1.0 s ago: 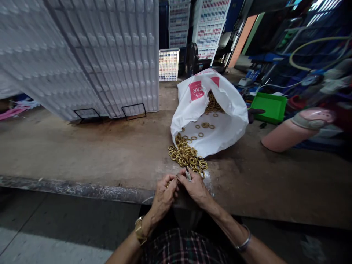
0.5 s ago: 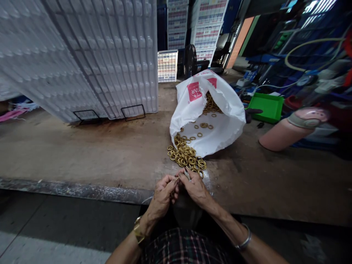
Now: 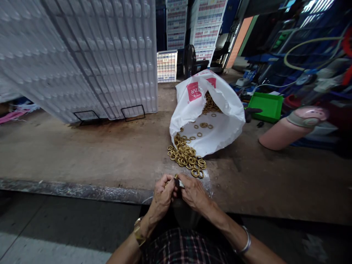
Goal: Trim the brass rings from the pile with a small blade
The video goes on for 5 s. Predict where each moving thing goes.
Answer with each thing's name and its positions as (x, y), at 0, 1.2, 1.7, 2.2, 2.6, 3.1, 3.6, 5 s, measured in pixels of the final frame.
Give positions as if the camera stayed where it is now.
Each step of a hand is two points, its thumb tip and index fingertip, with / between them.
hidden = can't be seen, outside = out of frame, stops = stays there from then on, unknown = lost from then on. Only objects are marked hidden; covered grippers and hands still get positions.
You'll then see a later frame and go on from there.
small blade with white-wrapped handle: (179, 183) (191, 179) (197, 174) (192, 172) (192, 172) (190, 176) (190, 174) (187, 177)
handful of brass rings: (173, 181) (165, 193) (174, 182) (174, 182) (179, 185) (175, 185) (176, 188) (177, 190)
left hand: (176, 178)/(176, 183) (166, 178)/(167, 185) (182, 177)/(180, 173) (182, 178)/(183, 179) (183, 178)/(183, 182) (183, 179)/(182, 184) (182, 181)/(183, 186) (180, 181)/(179, 187)
right hand: (183, 186)/(177, 185) (194, 180)/(190, 176) (191, 174)/(191, 179) (185, 174)/(186, 179) (185, 171)/(186, 177) (182, 174)/(182, 178) (183, 173)/(182, 179) (190, 181)/(185, 180)

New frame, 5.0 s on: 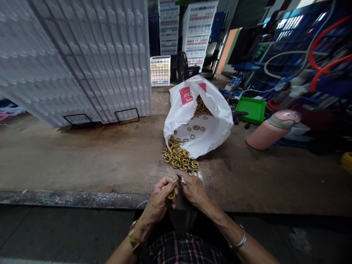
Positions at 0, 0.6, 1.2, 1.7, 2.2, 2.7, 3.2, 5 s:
small blade with white-wrapped handle: (181, 179) (186, 161) (191, 163) (186, 167) (183, 172) (183, 172) (177, 181) (199, 172)
handful of brass rings: (172, 192) (163, 195) (167, 188) (167, 184) (165, 184) (168, 190) (168, 188) hidden
left hand: (173, 183)/(174, 189) (167, 181)/(168, 179) (172, 175)/(171, 176) (176, 178)/(179, 175) (175, 178)/(176, 182) (173, 180)/(174, 185) (171, 179)/(172, 186) unknown
right hand: (184, 182)/(179, 181) (190, 165)/(186, 160) (189, 164)/(185, 159) (178, 174)/(178, 174) (175, 172)/(178, 179) (174, 172)/(174, 179) (182, 185)/(174, 185) (203, 177)/(200, 170)

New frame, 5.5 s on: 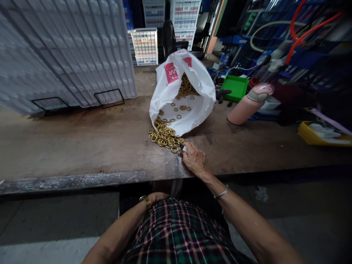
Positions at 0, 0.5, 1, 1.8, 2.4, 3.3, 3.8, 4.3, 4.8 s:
small blade with white-wrapped handle: (184, 148) (185, 154) (176, 173) (173, 159) (172, 156) (167, 162) (164, 164) (178, 148) (177, 149)
handful of brass rings: hidden hidden (165, 175) (163, 166) (163, 164) (160, 161) (158, 164) (158, 166) (159, 163)
right hand: (186, 151)/(182, 146) (184, 155)/(180, 150) (167, 174)/(167, 175) (163, 162)/(165, 165) (164, 157)/(166, 164) (166, 164)/(163, 166) (171, 165)/(164, 163) (177, 149)/(177, 146) (172, 149)/(171, 149)

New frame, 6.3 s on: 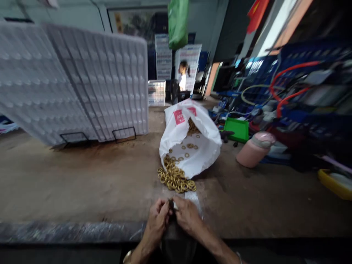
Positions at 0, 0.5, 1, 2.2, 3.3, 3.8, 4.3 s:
small blade with white-wrapped handle: (174, 205) (180, 194) (180, 195) (181, 200) (176, 211) (172, 214) (170, 212)
handful of brass rings: (168, 205) hidden hidden (165, 219) (165, 217) stops
right hand: (179, 212)/(170, 207) (174, 192)/(170, 196) (172, 194)/(169, 198) (172, 203)/(170, 204) (177, 212)/(173, 214) (179, 214)/(170, 212) (175, 211)/(171, 210)

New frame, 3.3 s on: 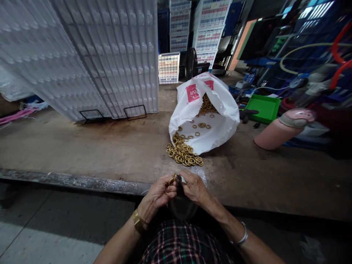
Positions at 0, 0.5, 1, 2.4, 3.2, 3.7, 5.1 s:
small blade with white-wrapped handle: (181, 180) (178, 181) (176, 180) (179, 179) (195, 161) (185, 171) (178, 178)
handful of brass rings: (171, 182) (171, 180) (169, 181) (166, 188) (166, 189) (171, 183) (172, 179)
right hand: (183, 180)/(179, 181) (184, 182)/(176, 180) (181, 179)/(177, 179) (171, 177)/(173, 184) (194, 163)/(193, 160) (179, 169)/(180, 170) (182, 183)/(174, 180)

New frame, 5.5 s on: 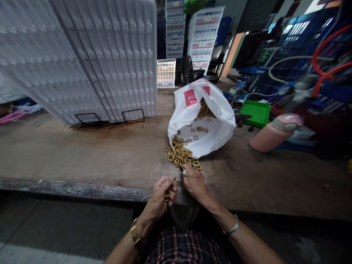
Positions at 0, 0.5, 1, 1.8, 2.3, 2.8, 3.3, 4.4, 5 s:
small blade with white-wrapped handle: (183, 171) (180, 166) (183, 172) (177, 180) (178, 177) (178, 176) (176, 182) (178, 163) (174, 172)
handful of brass rings: (168, 192) (162, 190) (168, 184) (167, 182) (168, 185) (168, 184) (169, 184) (159, 195) hidden
left hand: (171, 180)/(172, 186) (165, 178)/(167, 180) (170, 174)/(169, 174) (168, 176)/(168, 175) (171, 179)/(171, 182) (171, 180)/(171, 184) (169, 180)/(169, 184) (164, 182)/(164, 180) (166, 172)/(166, 174)
right hand: (187, 175)/(182, 171) (184, 168)/(181, 167) (175, 173)/(176, 177) (173, 180)/(172, 183) (172, 176)/(173, 183) (173, 177)/(173, 184) (176, 183)/(173, 186) (181, 165)/(180, 163) (181, 178)/(173, 170)

